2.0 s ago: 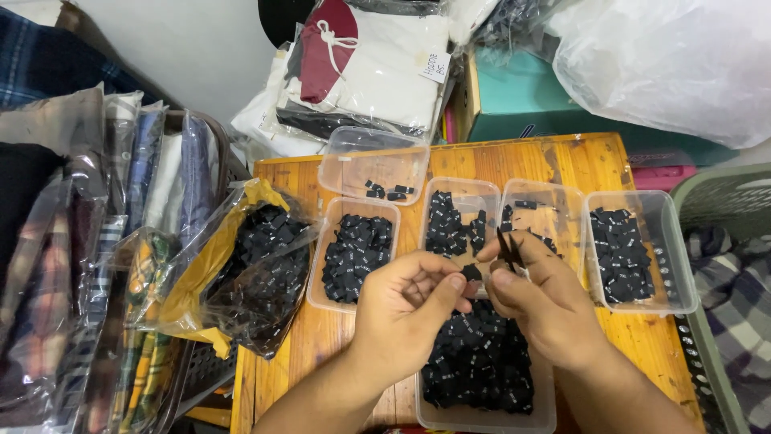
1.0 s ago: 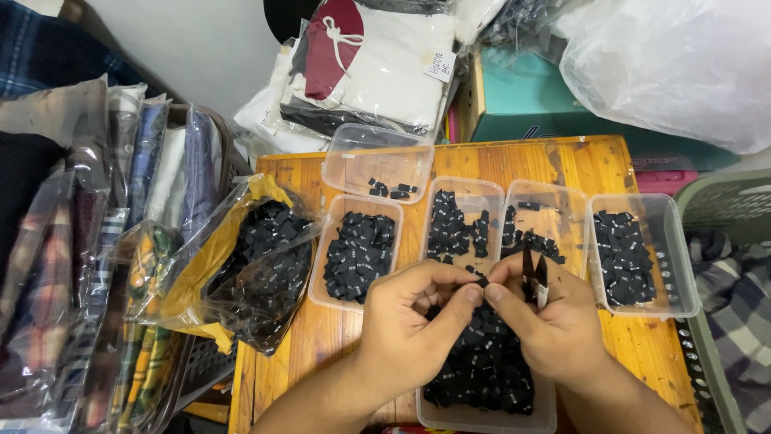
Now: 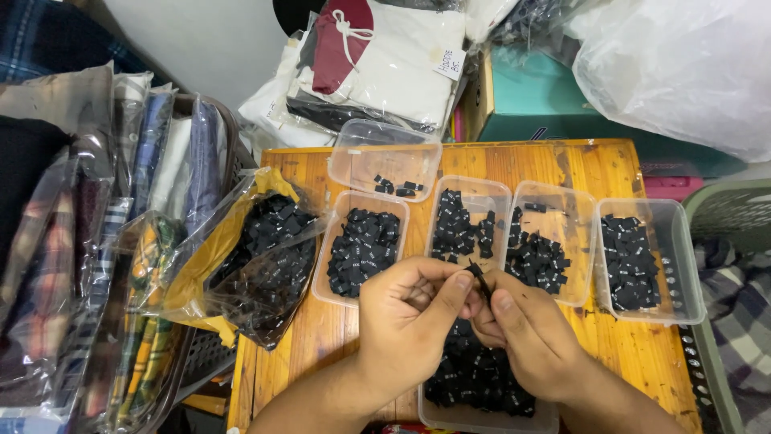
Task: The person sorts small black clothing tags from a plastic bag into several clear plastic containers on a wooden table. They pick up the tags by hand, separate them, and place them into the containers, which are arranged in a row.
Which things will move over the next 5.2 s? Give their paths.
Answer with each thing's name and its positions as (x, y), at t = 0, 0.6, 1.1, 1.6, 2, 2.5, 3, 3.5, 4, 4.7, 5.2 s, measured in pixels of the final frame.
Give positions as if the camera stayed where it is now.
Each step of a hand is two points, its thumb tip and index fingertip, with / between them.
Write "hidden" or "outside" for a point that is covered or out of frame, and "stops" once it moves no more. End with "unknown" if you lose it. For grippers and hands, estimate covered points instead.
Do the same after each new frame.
black thread snips: (483, 286) (482, 285) (480, 284) (479, 283) (478, 282) (477, 282) (532, 273) (545, 254) (530, 259) (523, 269) (545, 293)
left hand: (465, 277)/(472, 282) (466, 279)/(470, 281) (465, 275)/(468, 283) (464, 277)/(468, 284) (465, 278)/(468, 286) (462, 274)/(466, 285) (460, 273)/(466, 267) (356, 247)/(360, 234) (460, 316)/(480, 303) (496, 337)/(502, 341) (494, 333)/(491, 329)
right hand: (499, 292)/(475, 324) (495, 292)/(475, 321) (490, 295)/(469, 321) (489, 294)/(468, 322) (487, 296)/(476, 325) (485, 292)/(471, 324) (539, 259)/(521, 296) (562, 266)/(535, 283) (551, 272)/(525, 287) (545, 281)/(518, 294) (537, 309)/(515, 306)

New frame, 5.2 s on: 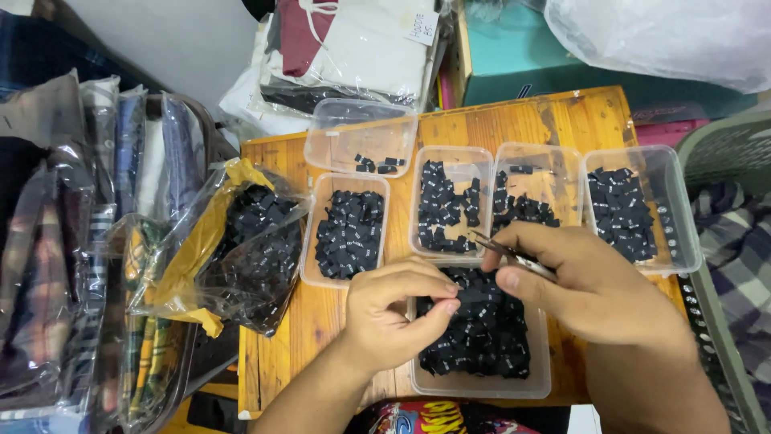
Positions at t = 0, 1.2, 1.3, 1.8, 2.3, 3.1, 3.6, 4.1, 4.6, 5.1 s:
black thread snips: (512, 254) (524, 241) (503, 234) (447, 258) (441, 255) (439, 253) (438, 253) (439, 252) (494, 218) (511, 214)
small black clothing tag: hidden (461, 255) (430, 242) (429, 241) (428, 239) (428, 239) (426, 237) (424, 236) (383, 220) hidden
left hand: (459, 299)/(454, 295) (463, 261)/(464, 249) (437, 251)/(439, 242) (425, 255)/(429, 250) (423, 250)/(426, 245) (423, 251)/(426, 246) (421, 249)/(425, 248) (421, 250)/(422, 248) (391, 227)/(396, 223) (351, 248)/(337, 224)
right hand: (503, 271)/(486, 271) (496, 257)/(491, 254) (524, 236)/(482, 261) (458, 266)/(455, 294) (449, 264)/(438, 287) (445, 262)/(436, 286) (445, 261)/(436, 287) (445, 261)/(438, 286) (500, 228)/(490, 265) (522, 225)/(501, 247)

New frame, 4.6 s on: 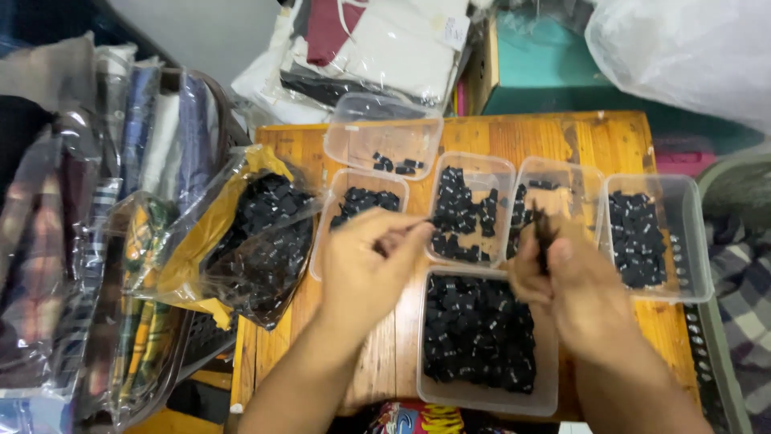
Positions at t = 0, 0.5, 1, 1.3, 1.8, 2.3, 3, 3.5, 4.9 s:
black thread snips: (542, 235) (560, 233) (554, 245) (555, 245) (556, 257) (527, 269) (528, 267) (528, 262) (506, 277)
small black clothing tag: hidden hidden hidden hidden (487, 288) (479, 293) (484, 294) (490, 296) (469, 271)
left hand: (425, 232)/(431, 228) (370, 248)/(357, 222) (441, 301)/(447, 306) (464, 284)/(478, 283) (504, 297)/(500, 250) (496, 303)/(493, 237) (483, 299)/(496, 239) (491, 310)/(500, 239) (462, 277)/(465, 275)
right hand: (553, 247)/(529, 281) (574, 245)/(543, 265) (568, 256)/(538, 276) (572, 256)/(537, 278) (533, 273)/(526, 272) (497, 291)/(503, 293) (500, 291)/(503, 290) (498, 282)/(502, 286) (528, 279)/(488, 303)

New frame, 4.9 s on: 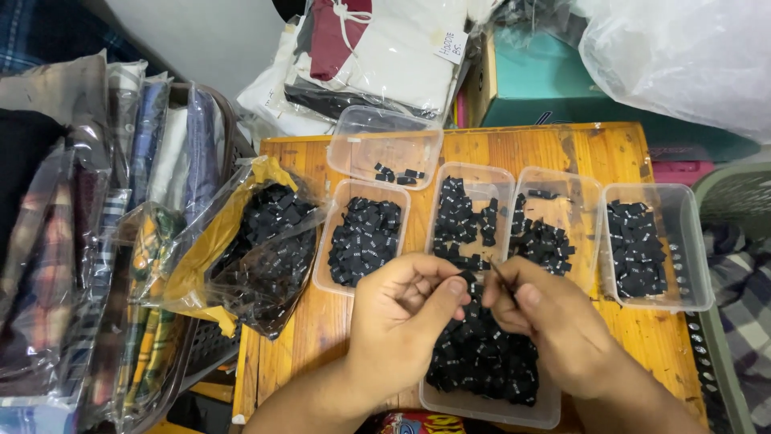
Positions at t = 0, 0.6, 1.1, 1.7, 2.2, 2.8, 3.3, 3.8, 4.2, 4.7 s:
black thread snips: (504, 283) (493, 290) (485, 293) (477, 289) (474, 288) (471, 284) (470, 281) stops
left hand: (460, 283)/(463, 281) (465, 291)/(469, 278) (465, 287)/(469, 282) (460, 283)/(461, 280) (461, 279)/(460, 282) (457, 273)/(456, 276) (456, 271)/(455, 273) stops
right hand: (525, 285)/(487, 309) (507, 291)/(492, 328) (497, 296)/(477, 325) (488, 293)/(475, 323) (485, 292)/(473, 321) (481, 287)/(474, 317) (480, 284)/(472, 314) (484, 286)/(473, 318) (478, 287)/(470, 316) (476, 288)/(471, 318)

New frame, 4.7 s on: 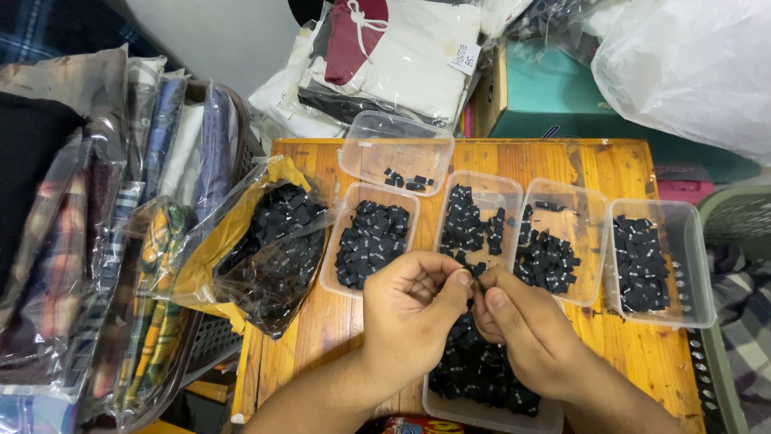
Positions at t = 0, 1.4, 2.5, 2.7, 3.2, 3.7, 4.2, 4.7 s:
black thread snips: (479, 285) (476, 281) (490, 268) (522, 280) (531, 270) (526, 291) (524, 291) (519, 283)
small black clothing tag: (472, 275) (470, 274) (478, 271) (480, 272) (482, 279) (466, 293) (478, 294) (478, 287)
left hand: (466, 275)/(466, 275) (464, 273)/(464, 276) (470, 274)/(471, 268) (477, 280)/(477, 266) (488, 297)/(479, 263) (470, 299)/(460, 267) (476, 298)/(467, 264) (479, 292)/(480, 278)
right hand: (491, 293)/(484, 323) (487, 287)/(488, 320) (503, 281)/(481, 284) (498, 290)/(494, 279) (495, 279)/(495, 287) (502, 300)/(493, 280) (494, 301)/(490, 299) (486, 295)/(486, 292)

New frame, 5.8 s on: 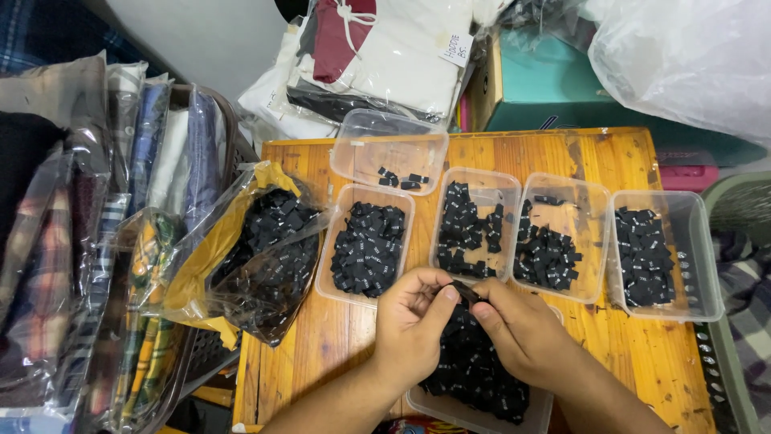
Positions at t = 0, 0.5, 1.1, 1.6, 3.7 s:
black thread snips: (470, 295) (468, 294) (721, 299) (500, 342) hidden
left hand: (452, 290)/(455, 286) (452, 288)/(455, 284) (366, 246)/(363, 238) (503, 372)/(504, 314) (150, 337)/(137, 348)
right hand: (477, 306)/(470, 313) (477, 305)/(468, 316) (734, 326)/(689, 271) (502, 358)/(485, 383) unknown

